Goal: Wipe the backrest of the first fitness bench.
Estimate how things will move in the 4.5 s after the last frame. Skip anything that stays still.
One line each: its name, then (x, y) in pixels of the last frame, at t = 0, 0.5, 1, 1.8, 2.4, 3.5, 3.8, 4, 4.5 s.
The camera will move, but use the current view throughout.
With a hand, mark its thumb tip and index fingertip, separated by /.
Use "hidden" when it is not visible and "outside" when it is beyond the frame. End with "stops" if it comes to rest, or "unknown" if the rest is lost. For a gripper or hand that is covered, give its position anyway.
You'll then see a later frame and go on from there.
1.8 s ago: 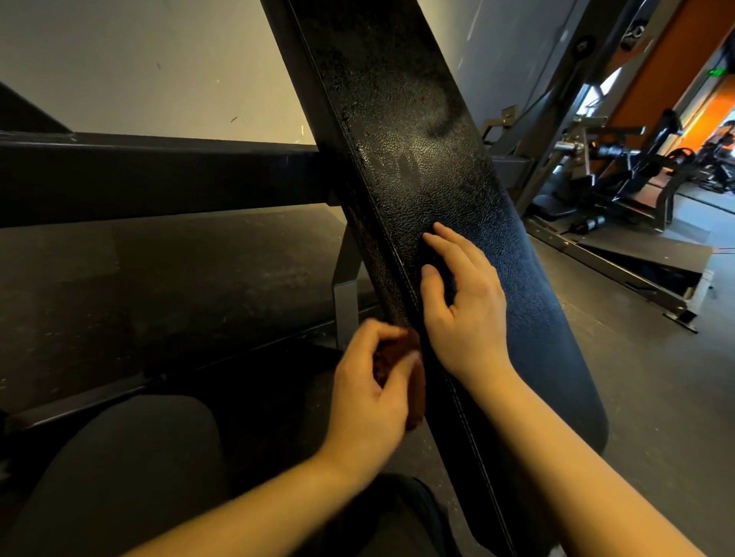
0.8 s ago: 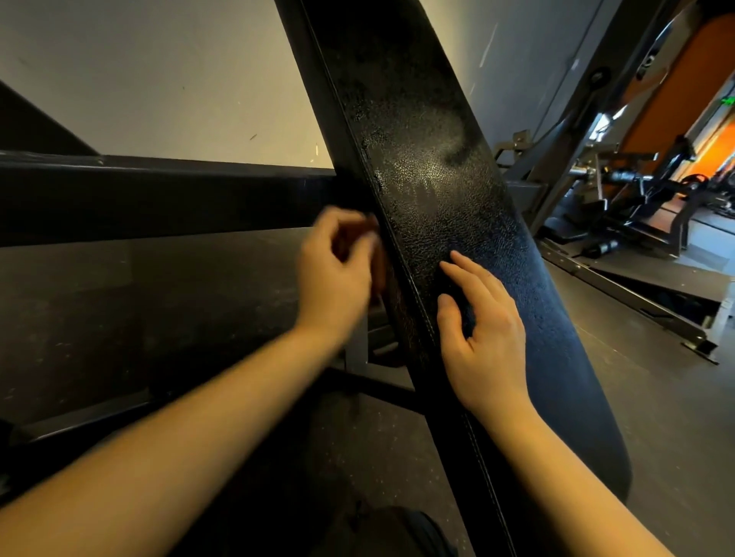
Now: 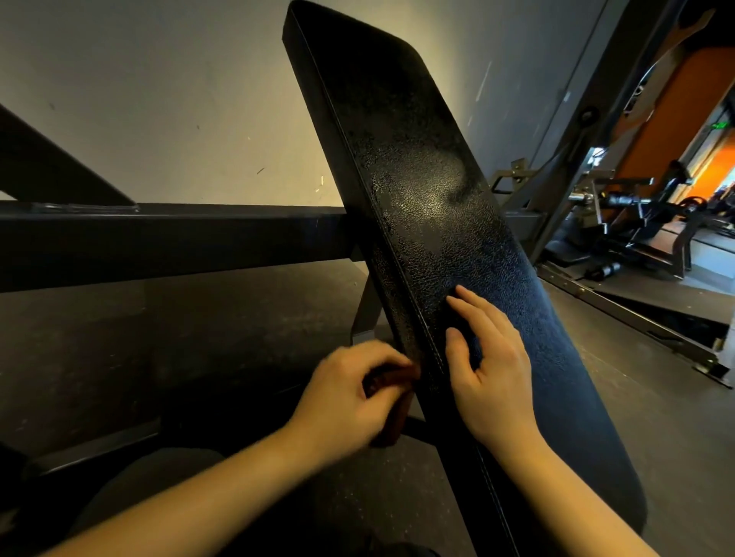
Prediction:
dark red cleaning cloth: (396, 394) (367, 263) (398, 316) (383, 307) (432, 410) (444, 422) (405, 350) (450, 447) (429, 413)
left hand: (405, 382)/(414, 365) (368, 275)/(347, 266) (407, 326)/(403, 314) (382, 300)/(384, 282) (428, 413)/(439, 391) (442, 398)/(452, 382) (403, 341)/(404, 320) (457, 447)/(457, 415) (432, 407)/(424, 389)
right hand: (453, 328)/(446, 297) (453, 329)/(448, 297) (452, 329)/(447, 297) (455, 328)/(450, 298) (462, 330)/(451, 300) (481, 338)/(454, 306) (500, 389)/(490, 352) (524, 432)/(514, 390) (525, 438)/(515, 394)

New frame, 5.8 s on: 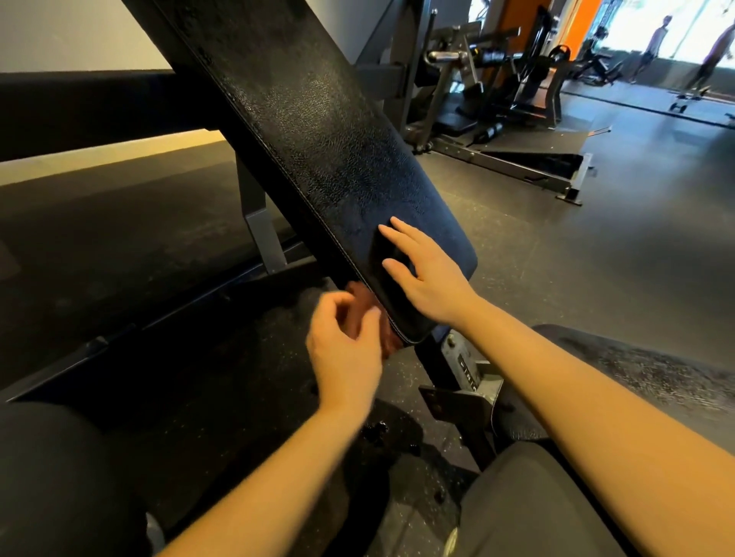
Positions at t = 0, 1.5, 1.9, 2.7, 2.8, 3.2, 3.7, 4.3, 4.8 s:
dark red cleaning cloth: (369, 314) (240, 188) outside outside outside outside outside outside outside
left hand: (375, 312)/(366, 305) (236, 167)/(224, 139) outside outside outside outside outside outside outside
right hand: (386, 262)/(383, 227) (257, 174)/(256, 164) outside outside outside outside outside outside outside

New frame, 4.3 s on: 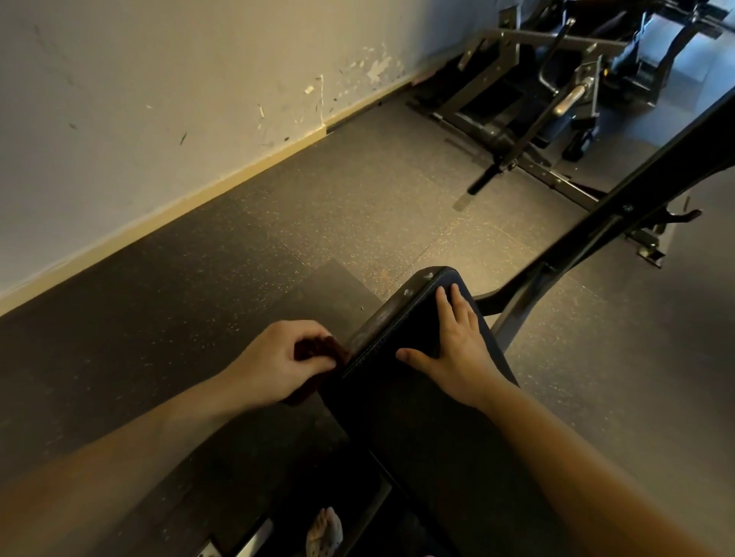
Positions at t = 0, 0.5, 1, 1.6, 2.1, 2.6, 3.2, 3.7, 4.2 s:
dark red cleaning cloth: (319, 358) (333, 338) (408, 270) (422, 261) (431, 256) (426, 255) (408, 265) (400, 278) (380, 304)
left hand: (332, 363)/(341, 354) (346, 347)/(357, 337) (414, 278)/(419, 271) (426, 270)/(430, 263) (436, 262)/(437, 258) (434, 262)/(434, 257) (418, 272)/(419, 265) (411, 285)/(413, 279) (394, 313)/(402, 305)

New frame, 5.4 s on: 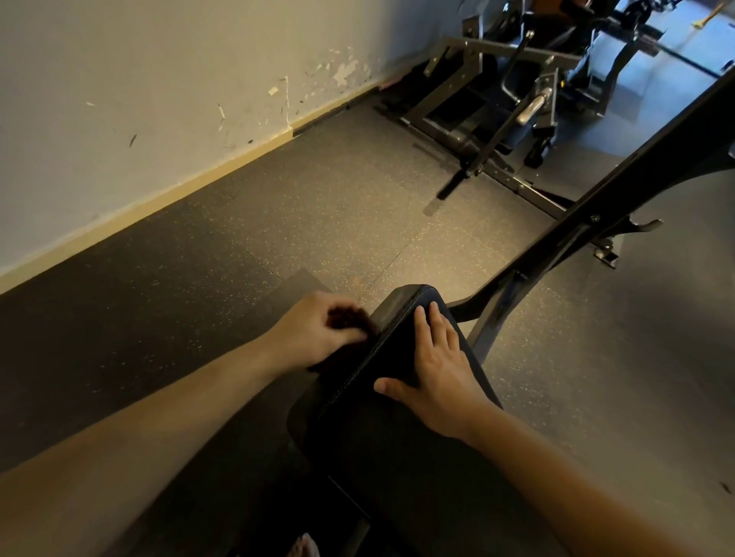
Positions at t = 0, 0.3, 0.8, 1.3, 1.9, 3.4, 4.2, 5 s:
dark red cleaning cloth: (348, 327) (362, 310) (355, 319) (354, 324) (335, 341) (375, 306) (400, 270) (395, 291)
left hand: (364, 333)/(368, 326) (374, 320)/(379, 312) (364, 328)/(368, 320) (364, 331)/(368, 322) (343, 329)/(357, 328) (381, 314)/(386, 301) (399, 271)/(397, 269) (391, 300)/(401, 293)

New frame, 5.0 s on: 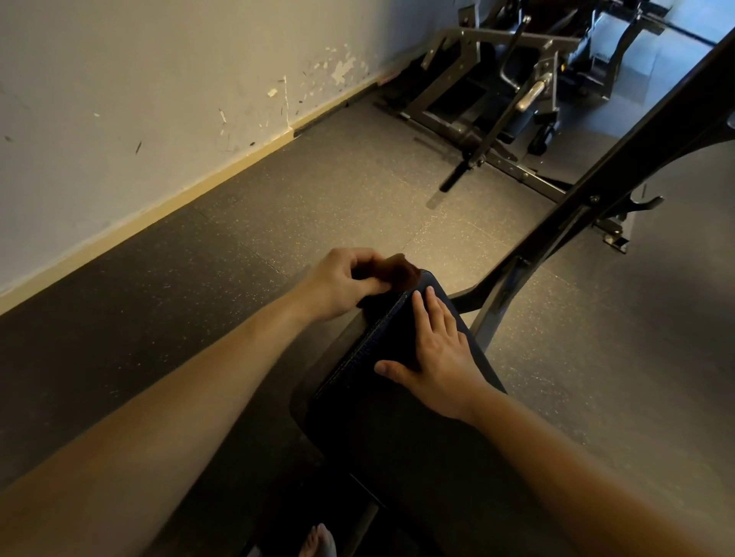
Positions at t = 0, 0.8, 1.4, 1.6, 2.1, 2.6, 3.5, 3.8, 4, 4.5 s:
dark red cleaning cloth: (389, 276) (364, 288) (375, 351) (434, 353) (709, 454) (576, 368) (463, 303) (485, 340) (451, 289) (454, 293)
left hand: (386, 284)/(395, 277) (367, 293)/(364, 280) (374, 358)/(374, 358) (436, 360)/(438, 355) outside/(720, 412) (463, 325)/(442, 294) (444, 304)/(415, 273) (441, 304)/(414, 275) stops
right hand: (376, 361)/(416, 286) (377, 362)/(415, 286) (409, 355)/(425, 298) (487, 369)/(473, 372) (731, 422)/(682, 407) (584, 338)/(573, 332) (451, 288)/(446, 289) (469, 327)/(470, 329) (436, 272)/(444, 270) (446, 281)/(442, 277)

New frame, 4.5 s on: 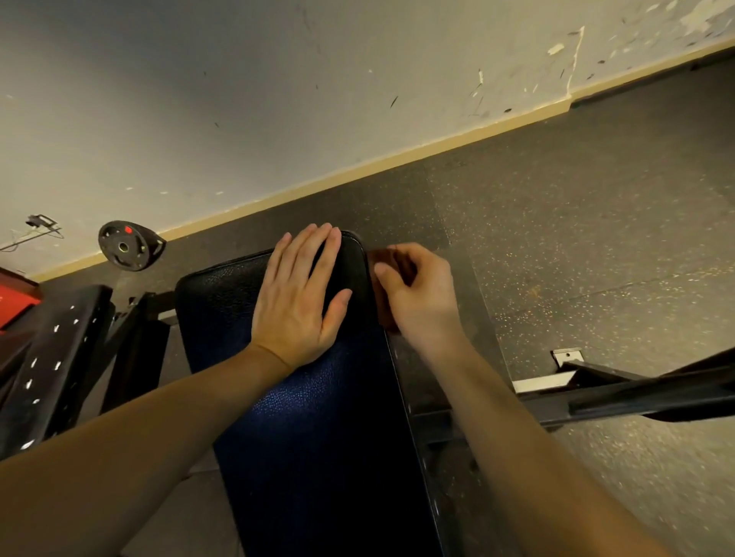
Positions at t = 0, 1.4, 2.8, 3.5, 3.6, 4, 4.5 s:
dark red cleaning cloth: (386, 285) (427, 409) (386, 287) (447, 499) (424, 432) (439, 473) (432, 446)
left hand: (343, 281)/(329, 227) (345, 281)/(328, 226) (345, 283)/(329, 227) (369, 331)/(339, 282) (372, 332)/(340, 282) (375, 333)/(340, 281) (378, 333)/(340, 282)
right hand: (380, 265)/(374, 256) (411, 386)/(407, 390) (380, 257)/(374, 262) (431, 468)/(429, 474) (413, 400)/(409, 401) (428, 445)/(422, 445) (420, 417)/(413, 417)

